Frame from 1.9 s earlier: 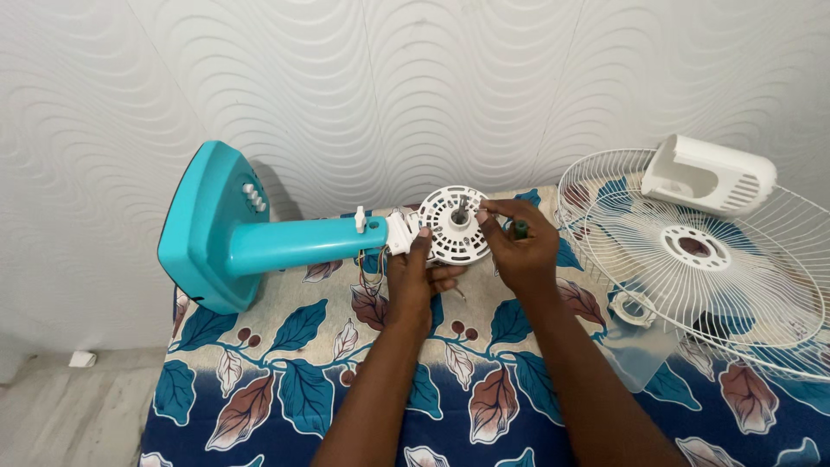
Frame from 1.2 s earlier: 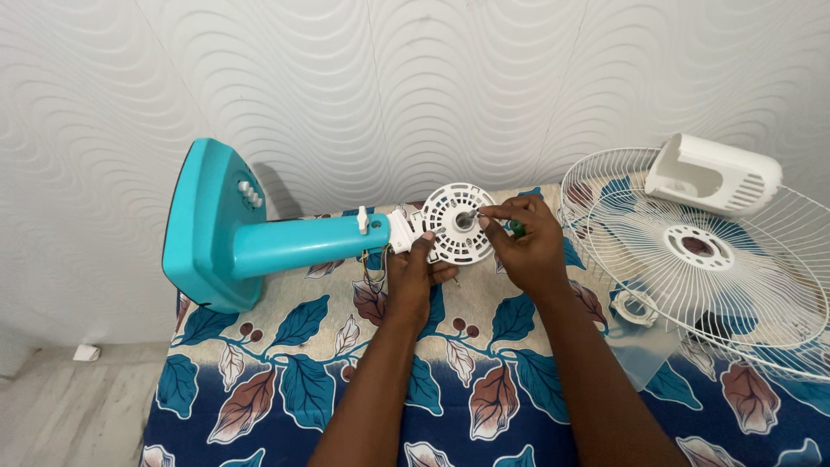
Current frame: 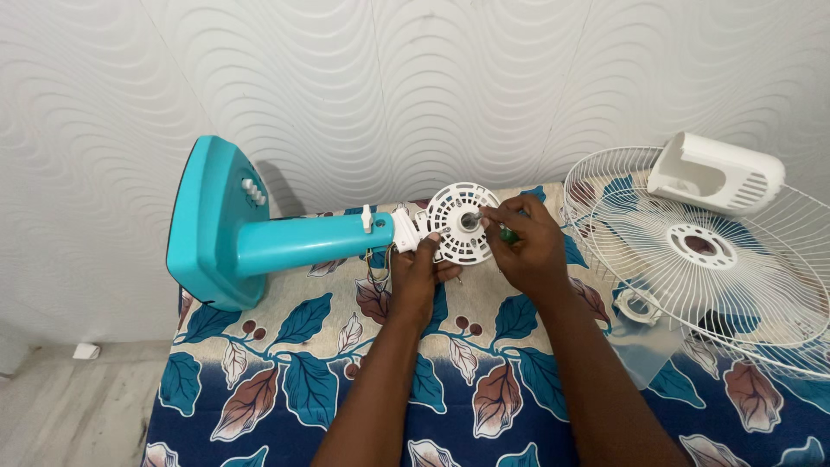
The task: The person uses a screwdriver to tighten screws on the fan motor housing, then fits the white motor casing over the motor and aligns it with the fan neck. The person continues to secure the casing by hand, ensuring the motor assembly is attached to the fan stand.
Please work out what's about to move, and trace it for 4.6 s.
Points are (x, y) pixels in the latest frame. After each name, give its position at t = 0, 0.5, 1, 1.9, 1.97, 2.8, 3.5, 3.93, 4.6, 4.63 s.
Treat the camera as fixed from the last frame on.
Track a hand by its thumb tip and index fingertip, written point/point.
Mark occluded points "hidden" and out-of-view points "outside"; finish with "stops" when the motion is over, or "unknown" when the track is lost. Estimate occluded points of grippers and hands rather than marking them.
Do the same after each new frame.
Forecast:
green-handled screwdriver: (508, 235) (515, 230) (513, 231) (529, 224) (532, 223) (517, 216) stops
right hand: (484, 222)/(485, 207) (492, 218)/(496, 210) (486, 222)/(490, 214) (528, 203)/(522, 208) (525, 205)/(523, 208) (501, 215)/(516, 210) (497, 219)/(519, 199) (502, 214)/(515, 174) (496, 209)/(511, 179) (495, 211)/(511, 182)

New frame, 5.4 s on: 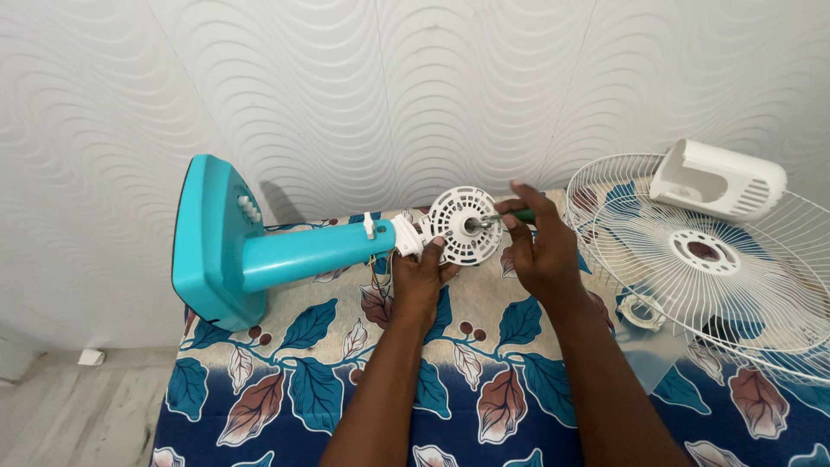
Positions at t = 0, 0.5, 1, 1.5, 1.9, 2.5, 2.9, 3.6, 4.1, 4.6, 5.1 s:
green-handled screwdriver: (512, 217) (513, 217) (517, 222) (518, 223) (523, 211) (518, 220) (515, 219) (522, 228) (524, 217) (527, 224) (524, 215)
right hand: (507, 223)/(516, 190) (501, 220)/(509, 213) (502, 217)/(519, 230) (496, 220)/(511, 221) (517, 217)/(523, 205) (511, 227)/(513, 215) (504, 226)/(505, 214) (502, 217)/(515, 227) (506, 218)/(514, 215) (510, 212)/(527, 230) (507, 216)/(510, 211)

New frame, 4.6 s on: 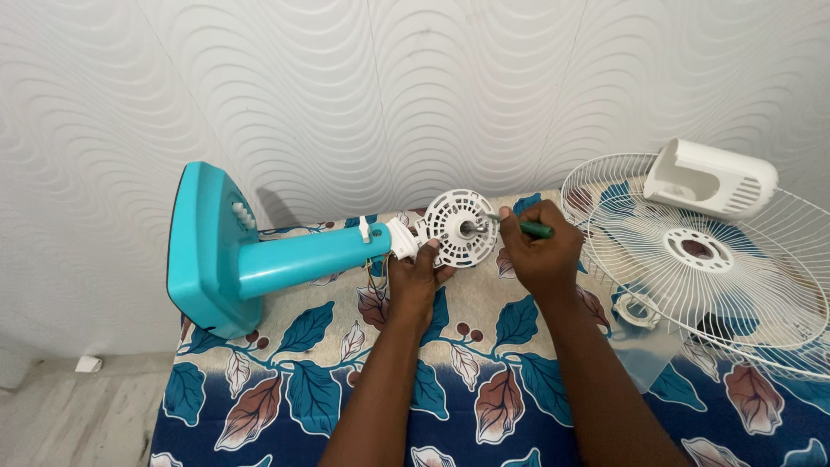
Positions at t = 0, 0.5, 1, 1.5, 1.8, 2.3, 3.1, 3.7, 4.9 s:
green-handled screwdriver: (521, 224) (517, 216) (478, 237) (477, 235) (476, 234) (473, 234) (465, 235) (465, 230) (521, 212)
right hand: (503, 214)/(521, 231) (500, 217)/(504, 212) (466, 240)/(478, 228) (464, 236)/(477, 224) (465, 237)/(477, 224) (459, 239)/(474, 210) (459, 239)/(464, 210) (469, 233)/(474, 199) (516, 208)/(542, 174)

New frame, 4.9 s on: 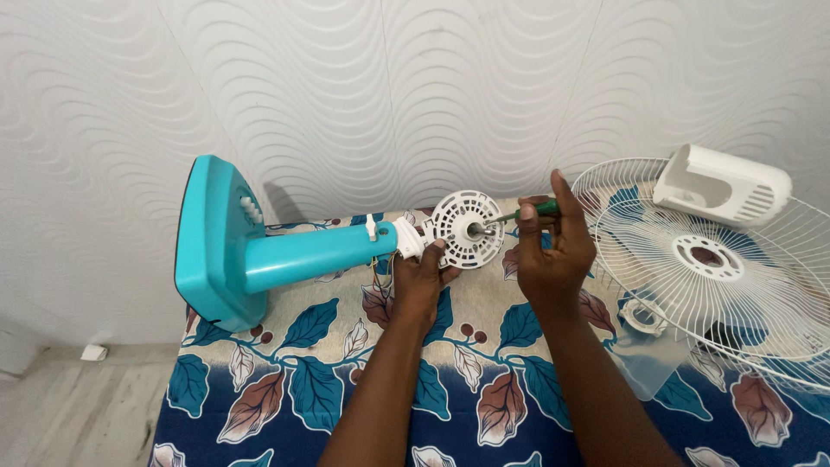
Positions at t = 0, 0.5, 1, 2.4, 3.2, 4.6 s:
green-handled screwdriver: (529, 213) (522, 214) (519, 216) (518, 222) (513, 222) hidden
right hand: (524, 209)/(552, 175) (517, 212)/(536, 179) (508, 214)/(529, 184) (496, 219)/(516, 215) (499, 222)/(511, 200) (461, 257)/(479, 222)

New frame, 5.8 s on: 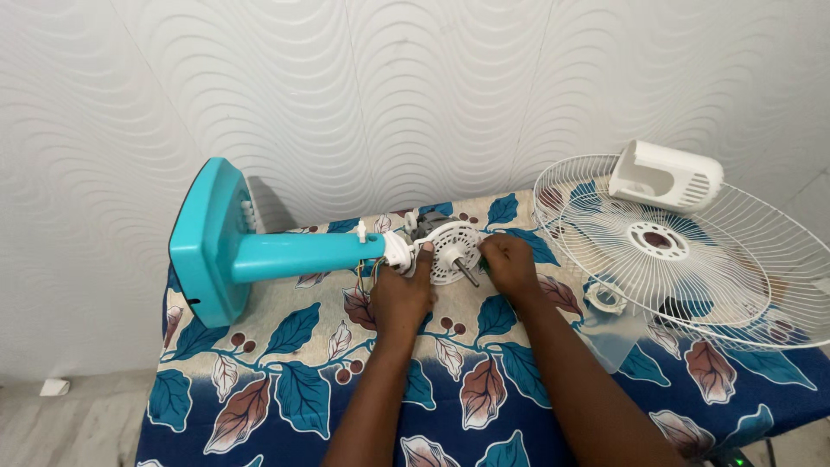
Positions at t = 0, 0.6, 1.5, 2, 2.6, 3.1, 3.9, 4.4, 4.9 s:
white vented motor casing: (665, 178) (665, 178) (665, 178) (676, 180) (665, 176) (671, 178) (579, 151) (497, 174) (500, 186)
left hand: (431, 247)/(414, 265) (444, 248)/(431, 270) (487, 220)/(474, 228) (483, 226)/(472, 230) (483, 228)/(473, 230) (483, 229)/(472, 232) (480, 215)/(468, 206) (436, 200)/(430, 181) (426, 201)/(427, 192)
right hand: (485, 244)/(483, 253) (477, 239)/(476, 247) (499, 228)/(499, 231) (595, 185)/(621, 166) (628, 204)/(643, 153) (622, 195)/(644, 169) (578, 153)/(591, 141) (489, 209)/(491, 185) (492, 233)/(503, 209)

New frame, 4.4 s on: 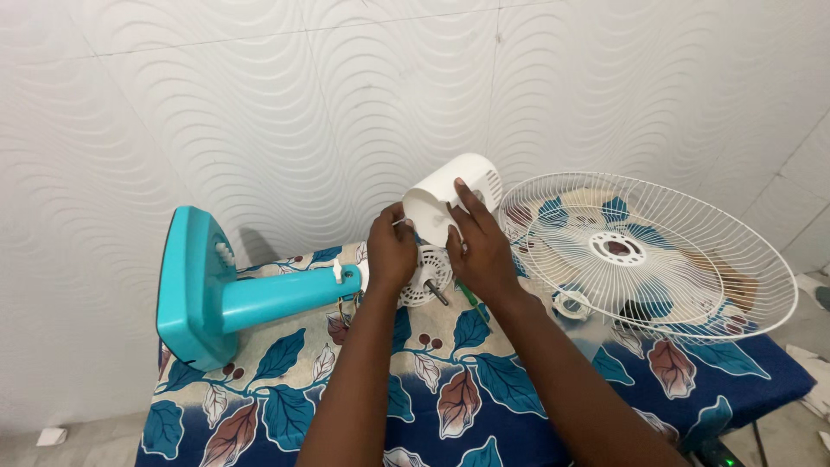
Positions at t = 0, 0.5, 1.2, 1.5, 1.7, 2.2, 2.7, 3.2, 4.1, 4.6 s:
white vented motor casing: (453, 197) (458, 208) (454, 210) (450, 212) (448, 212) (462, 217) (455, 221) (457, 218) (441, 206) (434, 207)
left hand: (406, 225)/(400, 207) (397, 226)/(398, 218) (352, 238)/(356, 225) (369, 250)/(366, 249) (376, 259)/(366, 265) (381, 261)/(372, 270) (410, 312)/(381, 277) (406, 313)/(389, 277) (404, 315)/(402, 290) (406, 320)/(403, 290)
right hand: (451, 230)/(451, 208) (457, 251)/(466, 229) (456, 254)/(465, 230) (461, 259)/(476, 220) (461, 255)/(478, 218) (456, 256)/(485, 216) (450, 258)/(473, 249) (456, 250)/(477, 248) (470, 242)/(483, 232) (453, 244)/(457, 226)

